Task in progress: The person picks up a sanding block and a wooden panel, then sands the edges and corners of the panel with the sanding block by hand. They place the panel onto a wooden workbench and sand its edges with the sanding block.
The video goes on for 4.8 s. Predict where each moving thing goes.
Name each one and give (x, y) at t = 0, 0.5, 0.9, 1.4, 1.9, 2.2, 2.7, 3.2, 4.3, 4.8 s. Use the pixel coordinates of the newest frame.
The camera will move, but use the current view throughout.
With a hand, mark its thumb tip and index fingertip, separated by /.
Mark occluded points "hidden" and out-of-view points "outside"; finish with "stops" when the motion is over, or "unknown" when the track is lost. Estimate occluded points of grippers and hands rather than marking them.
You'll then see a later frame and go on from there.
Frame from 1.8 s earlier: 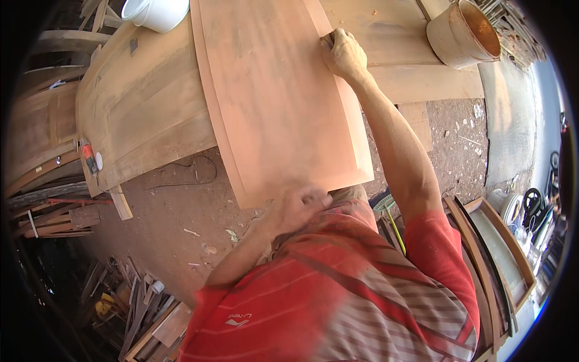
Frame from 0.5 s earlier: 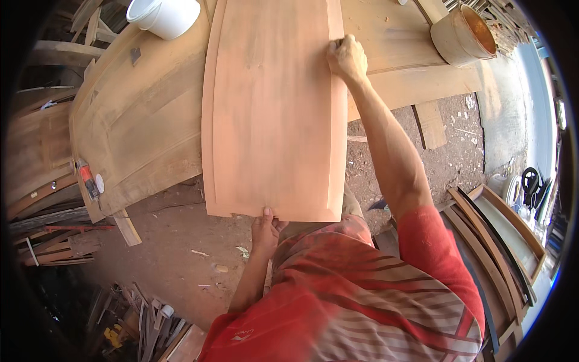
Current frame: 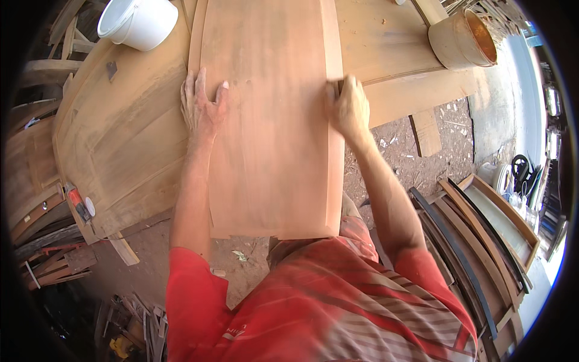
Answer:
wooden panel: (270, 104) (268, 93) (275, 118) (278, 130) (275, 136) (273, 144) (276, 149) (271, 147) (279, 112) (274, 128)
brown sanding block: (336, 88) (338, 66) (334, 49) (350, 116) (343, 125) (344, 171) (350, 158) (345, 178) (344, 13) (333, 71)
left hand: (226, 90)/(205, 73) (227, 91)/(206, 72) (236, 84)/(206, 66) (239, 75)/(208, 56) (236, 74)/(206, 55) (238, 71)/(209, 52) (237, 71)/(208, 55) (237, 69)/(210, 54) (236, 80)/(212, 62) (232, 78)/(208, 61)
right hand: (333, 80)/(343, 83) (330, 53)/(342, 55) (329, 50)/(341, 52) (335, 130)/(349, 130) (331, 134)/(344, 133) (335, 174)/(347, 170) (340, 167)/(349, 165) (337, 182)/(348, 180) (339, 0)/(343, 8) (325, 77)/(332, 74)

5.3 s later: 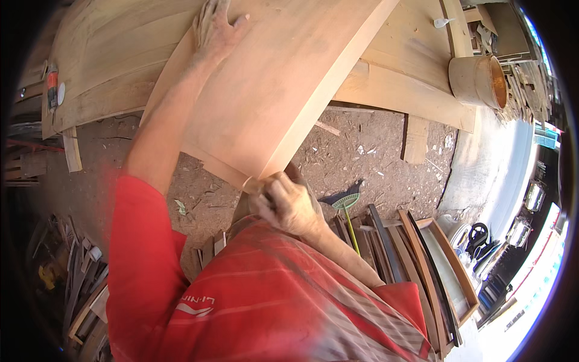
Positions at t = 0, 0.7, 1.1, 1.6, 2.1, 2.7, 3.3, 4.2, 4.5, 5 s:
wooden panel: (267, 63) (277, 50) (275, 51) (280, 53) (291, 54) (297, 41) (293, 41) (299, 35) (293, 35) (293, 38)
brown sanding block: (256, 188) (332, 90) (331, 94) (376, 42) (391, 20) outside (405, 3) outside (382, 23) (399, 17)
left hand: (246, 17)/outside (230, 159)/(232, 149) (228, 155)/(229, 148) (230, 161)/(232, 157) (217, 165)/(217, 165) (210, 166)/(214, 163) (210, 168)/(212, 165) (209, 163)/(217, 159) (208, 163)/(214, 155) (208, 165)/(212, 158)
right hand: (260, 193)/(269, 184) (328, 83)/(338, 96) (324, 87)/(335, 96) (373, 32)/(378, 44) (392, 9)/(399, 22) outside/(410, 2) outside/(412, 4) outside/(411, 2) (388, 8)/(395, 17) (394, 13)/(401, 20)

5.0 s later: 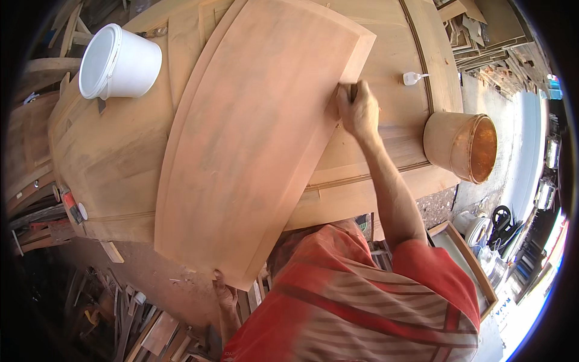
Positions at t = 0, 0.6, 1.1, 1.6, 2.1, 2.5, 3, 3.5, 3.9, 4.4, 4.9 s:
wooden panel: (253, 131) (249, 135) (245, 152) (242, 152) (247, 147) (233, 180) (224, 202) (235, 167) (240, 151) (242, 159) (230, 204)
brown sanding block: (348, 92) (360, 49) (346, 82) (330, 114) (359, 49) (339, 89) (277, 217) (297, 170) (356, 43) (310, 156) (281, 261)
left hand: (216, 274)/(219, 262) (216, 272)/(221, 259) (217, 265)/(224, 258) (221, 261)/(225, 254) (216, 271)/(223, 264) (218, 266)/(225, 258) (222, 261)/(233, 258) (224, 262)/(222, 252) (221, 272)/(215, 265) (224, 265)/(219, 258) (225, 259)/(217, 245)
right hand: (341, 90)/(352, 95) (360, 48)/(365, 55) (346, 80)/(351, 88) (323, 118)/(331, 124) (361, 43)/(364, 46) (339, 83)/(347, 76) (271, 214)/(288, 212) (291, 168)/(307, 168) (357, 43)/(362, 43) (306, 151)/(319, 151) (276, 265)/(282, 259)

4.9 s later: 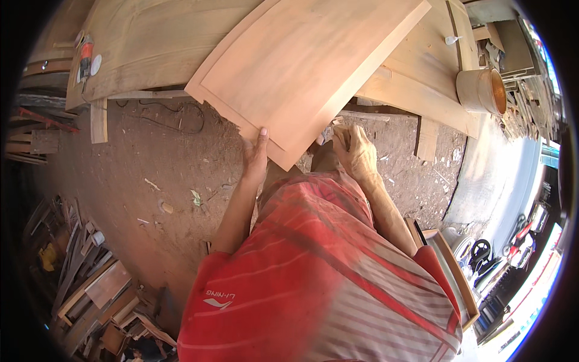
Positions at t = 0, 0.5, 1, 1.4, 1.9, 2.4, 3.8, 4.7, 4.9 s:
wooden panel: (303, 65) (308, 59) (316, 52) (312, 56) (314, 69) (315, 55) (288, 58) (285, 55) (284, 52)
brown sanding block: (341, 134) (380, 71) (382, 104) (381, 129) (333, 166) (311, 156) (259, 124) (223, 97) (258, 122)
left hand: (265, 129)/(253, 122) (262, 129)/(250, 123) (258, 134)/(247, 131) (246, 133)/(250, 134) (232, 105)/(236, 102) (209, 90)/(215, 90) (217, 89)/(231, 84) stops
right hand: (334, 139)/(342, 133) (377, 68)/(385, 68) (384, 89)/(382, 95) (382, 118)/(381, 118) (328, 167)/(338, 157) (306, 161)/(308, 150) (247, 121)/(254, 112) (223, 101)/(232, 91) (245, 120)/(250, 113)

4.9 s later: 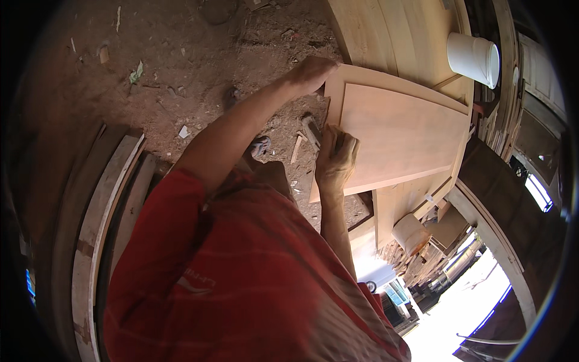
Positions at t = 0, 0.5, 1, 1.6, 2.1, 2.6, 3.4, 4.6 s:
brown sanding block: (335, 136) (335, 109) (332, 76) (340, 96) (332, 135) (336, 117) (325, 152) (339, 84)
left hand: (337, 63)/(337, 74) (336, 62)/(340, 75) (325, 56)/(329, 62) (329, 57)/(332, 63) (331, 66)/(334, 73) (330, 60)/(333, 60) (320, 46)/(321, 50) (329, 62)/(336, 70)
right hand: (329, 121)/(336, 120) (332, 105)/(342, 108) (330, 86)/(340, 89) (333, 104)/(341, 105) (327, 129)/(335, 129) (330, 119)/(340, 121) (316, 162)/(325, 162) (334, 87)/(345, 90)

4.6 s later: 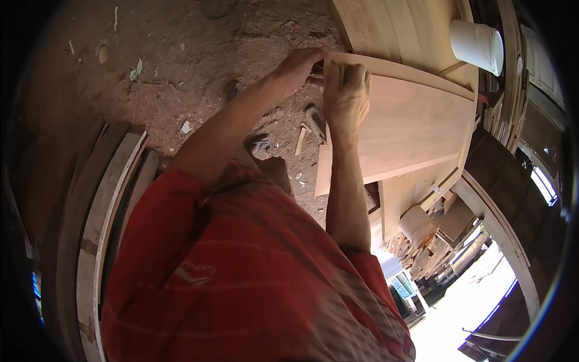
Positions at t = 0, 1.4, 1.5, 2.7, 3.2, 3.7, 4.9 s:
wooden panel: (407, 122) (404, 124) (405, 125) (385, 125) (402, 132) (414, 144) (379, 183)
brown sanding block: (337, 71) (338, 116) (338, 85) (312, 234) (324, 221) (334, 213) (313, 244)
left hand: (326, 49)/(335, 58) (328, 52)/(333, 64) (329, 52)/(334, 63) (311, 42)/(312, 41) (306, 105)/(306, 99) (348, 133)/(338, 115) (366, 163)/(355, 152)
right hand: (333, 73)/(344, 76) (334, 99)/(345, 99) (334, 88)/(344, 89) (314, 229)/(312, 230) (332, 220)/(327, 218) (348, 216)/(341, 210) (325, 249)/(322, 241)

